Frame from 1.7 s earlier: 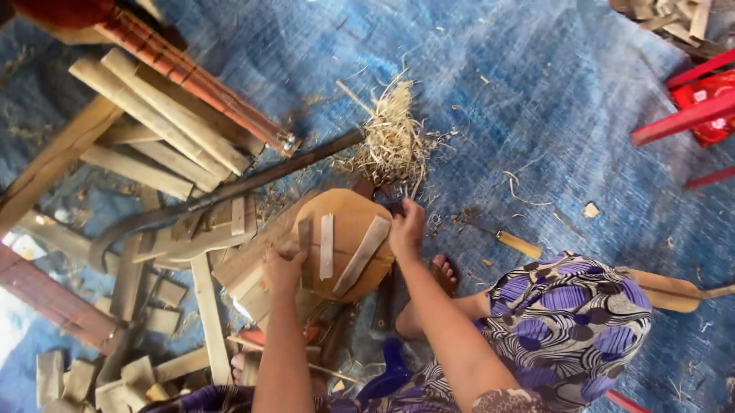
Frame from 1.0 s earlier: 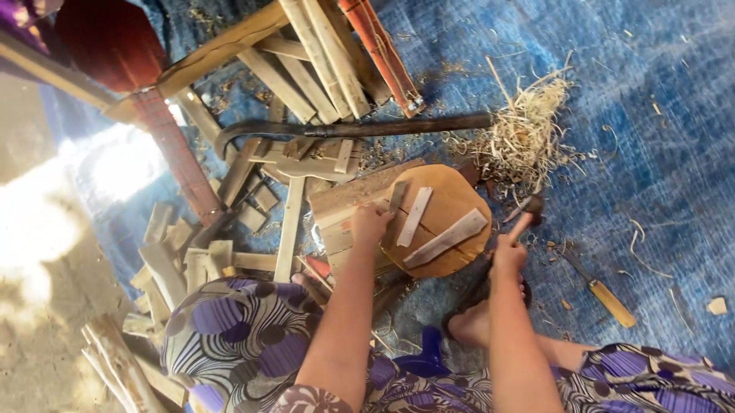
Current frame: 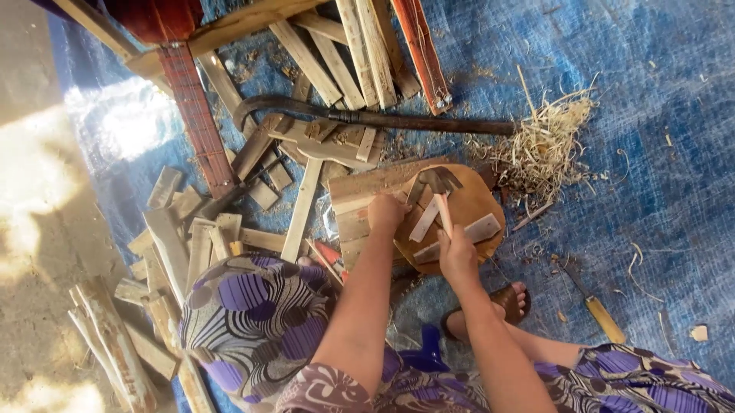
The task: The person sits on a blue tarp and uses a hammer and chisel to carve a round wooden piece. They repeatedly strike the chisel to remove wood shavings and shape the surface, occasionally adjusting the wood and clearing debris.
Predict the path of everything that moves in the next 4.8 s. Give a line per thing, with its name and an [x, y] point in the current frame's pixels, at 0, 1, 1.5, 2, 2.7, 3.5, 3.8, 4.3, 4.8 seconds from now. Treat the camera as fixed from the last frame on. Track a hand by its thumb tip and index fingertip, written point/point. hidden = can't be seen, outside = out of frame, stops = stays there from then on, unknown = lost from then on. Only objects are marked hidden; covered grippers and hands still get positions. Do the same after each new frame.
claw hammer with black grip: [450, 233] [448, 225] [451, 221] [485, 232] [444, 253] [515, 270] [503, 269] [601, 232] [494, 211]
short thin wooden strip: [413, 195] [411, 197] [410, 198] [413, 198] [414, 199] [379, 182] [379, 181] [388, 176] [388, 176]
left hand: [409, 208]/[393, 208] [403, 209]/[395, 213] [402, 211]/[393, 217] [408, 209]/[395, 215] [406, 216]/[395, 216] [376, 201]/[373, 200] [397, 199]/[396, 193] [402, 199]/[394, 199] [402, 208]/[393, 208]
right hand: [440, 228]/[446, 236] [442, 224]/[448, 224] [438, 214]/[447, 218] [472, 223]/[472, 229] [435, 248]/[440, 251] [511, 261]/[530, 256] [499, 261]/[525, 259] [581, 239]/[582, 213] [476, 181]/[480, 183]

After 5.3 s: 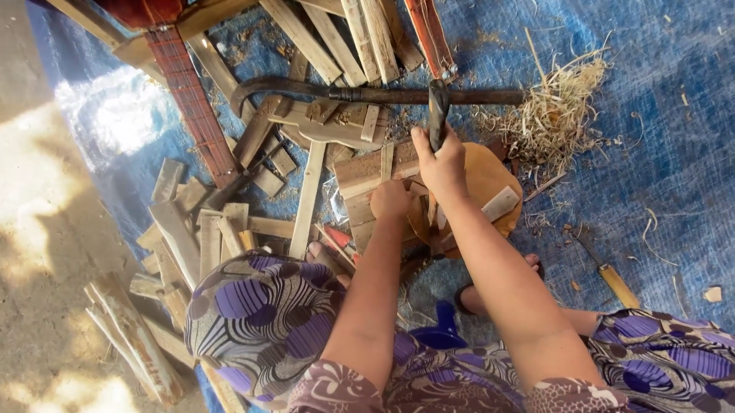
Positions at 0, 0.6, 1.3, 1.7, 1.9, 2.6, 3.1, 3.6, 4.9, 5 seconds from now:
claw hammer with black grip: [435, 172] [465, 169] [493, 191] [497, 178] [507, 189] [531, 209] [616, 245] [529, 255] [492, 269] [492, 269]
left hand: [408, 197]/[399, 199] [412, 198]/[403, 200] [409, 196]/[401, 197] [402, 200]/[398, 203] [404, 201]/[398, 203] [405, 200]/[396, 201] [403, 198]/[398, 196] [395, 181]/[403, 181] [393, 179]/[394, 177] [402, 184]/[399, 182]
right hand: [416, 131]/[424, 148] [468, 125]/[464, 140] [536, 148]/[512, 168] [528, 130]/[513, 146] [557, 149]/[532, 167] [587, 173]/[553, 189] [635, 209]/[639, 218] [521, 225]/[526, 222] [502, 208]/[505, 228] [516, 202]/[509, 220]

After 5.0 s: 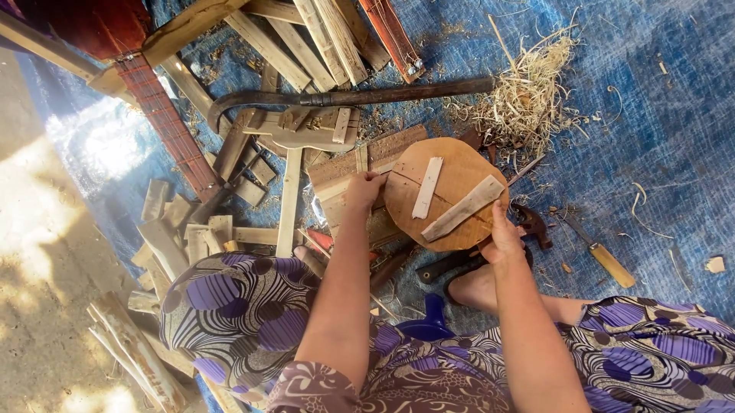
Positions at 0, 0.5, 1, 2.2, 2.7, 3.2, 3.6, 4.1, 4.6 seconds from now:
short thin wooden strip: [363, 168] [363, 168] [360, 167] [394, 178] [397, 178] [384, 177] [391, 180] [394, 181] [384, 181]
left hand: [383, 178]/[382, 176] [409, 170]/[409, 175] [367, 178]/[369, 183] [399, 194]/[384, 193] [402, 192]/[384, 191] [389, 187]/[389, 190] [394, 190]/[391, 190] [393, 189]/[384, 192] [384, 183]/[378, 192]
right hand: [487, 180]/[488, 199] [495, 204]/[481, 210] [488, 199]/[476, 206] [475, 202]/[479, 211] [475, 202]/[477, 211] [478, 202]/[483, 212] stops

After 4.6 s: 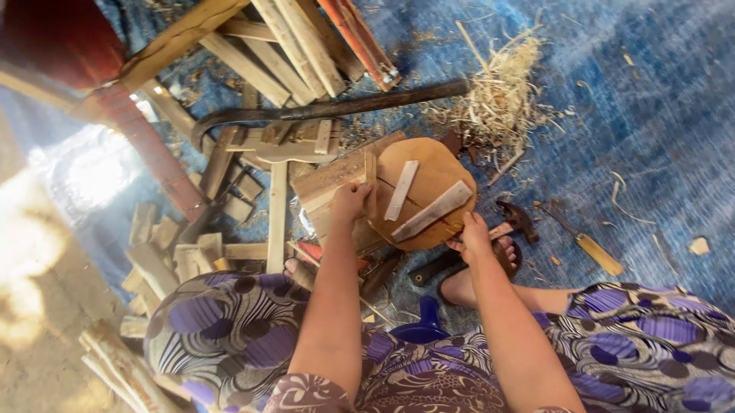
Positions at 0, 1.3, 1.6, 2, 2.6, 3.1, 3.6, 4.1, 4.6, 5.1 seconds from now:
round wooden board with two braces: [421, 194] [394, 188] stops
short thin wooden strip: [371, 185] [433, 201] [443, 195] [426, 192] [372, 159] [359, 121] stops
long pale wooden slat: [277, 217] [277, 217] [277, 217] [277, 217] [277, 217] [277, 217] [277, 217] [277, 217] [269, 229] [242, 218]
small saw with wooden handle: hidden hidden hidden [315, 266] [315, 266] [337, 266] [326, 264] [326, 277] [325, 279] [307, 255]
left hand: [371, 187]/[366, 197] [393, 194]/[389, 192] [343, 144]/[351, 129] [228, 91]/[248, 93] [319, 265]/[320, 259] [330, 263]/[327, 254] [299, 270]/[283, 252] [300, 259]/[279, 262] [287, 268]/[289, 264] [200, 284]/[200, 287]
right hand: [467, 205]/[474, 209] [428, 199]/[437, 190] [441, 194]/[445, 187] [424, 192]/[428, 190] [364, 159]/[371, 156] [371, 278]/[375, 279] [357, 286]/[363, 275] [357, 293]/[350, 268] [353, 294]/[348, 271] [359, 295]/[350, 284]

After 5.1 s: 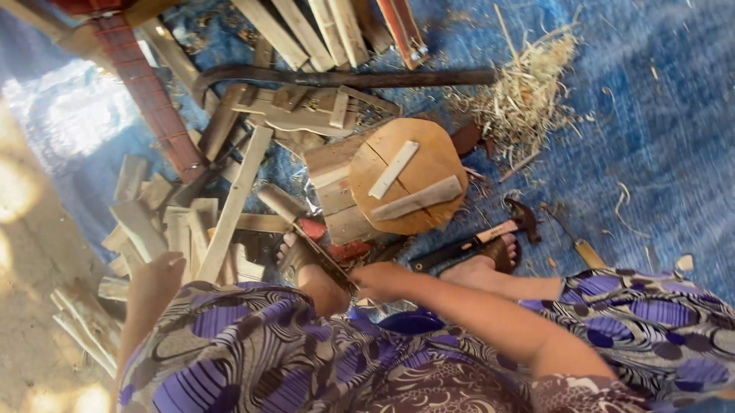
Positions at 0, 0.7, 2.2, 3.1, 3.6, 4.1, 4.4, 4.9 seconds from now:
small clear plastic bag of nails: [310, 195] [310, 195] [310, 195] [310, 195] [310, 195] [303, 195] [265, 184] [398, 228]
small saw with wooden handle: [312, 243] hidden [345, 282] stops
left hand: [189, 258]/[188, 260] [416, 286]/[431, 262] [375, 207]/[383, 203] [321, 177]/[309, 154] [290, 202]/[284, 190] [312, 204]/[304, 190] [255, 179]/[261, 179] [390, 232]/[389, 222]
right hand: [357, 286]/[349, 273] [452, 228]/[454, 219] [452, 177]/[453, 175] [454, 187]/[455, 171] [514, 181]/[510, 180] [462, 259]/[455, 259] [457, 255]/[444, 251] [484, 221]/[470, 209]

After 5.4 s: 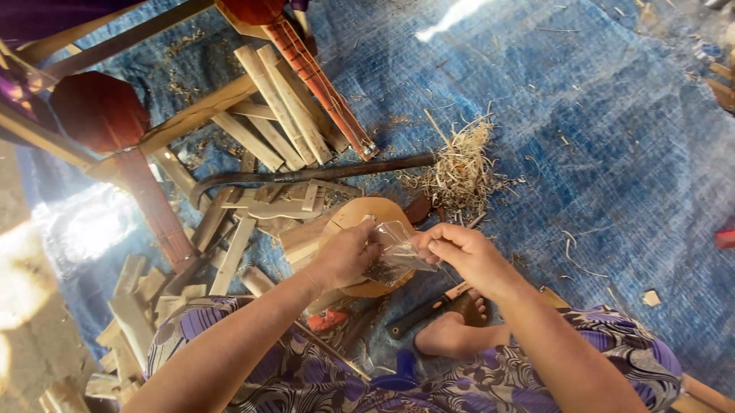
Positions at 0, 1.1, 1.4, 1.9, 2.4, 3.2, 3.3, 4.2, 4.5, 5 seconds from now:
small clear plastic bag of nails: [396, 251] [419, 244] [447, 228] [461, 260] hidden hidden hidden hidden hidden hidden
flat wooden offcut: hidden hidden hidden hidden hidden hidden hidden [203, 313] [202, 307] [178, 304]
left hand: [382, 252]/[378, 244] [405, 238]/[412, 243] [395, 232]/[394, 203] [345, 283]/[342, 262] [342, 275]/[343, 249] [330, 269]/[320, 248] [305, 267]/[299, 242] [255, 306]/[245, 290] [245, 314]/[185, 317] [254, 308]/[248, 307]
right hand: [432, 245]/[423, 253] [430, 245]/[420, 245] [464, 224]/[456, 224] [474, 262]/[469, 260] [421, 279]/[422, 277] [431, 267]/[436, 266] [437, 261]/[444, 257] [447, 244]/[456, 234] [445, 245]/[454, 234] [442, 247]/[448, 238]

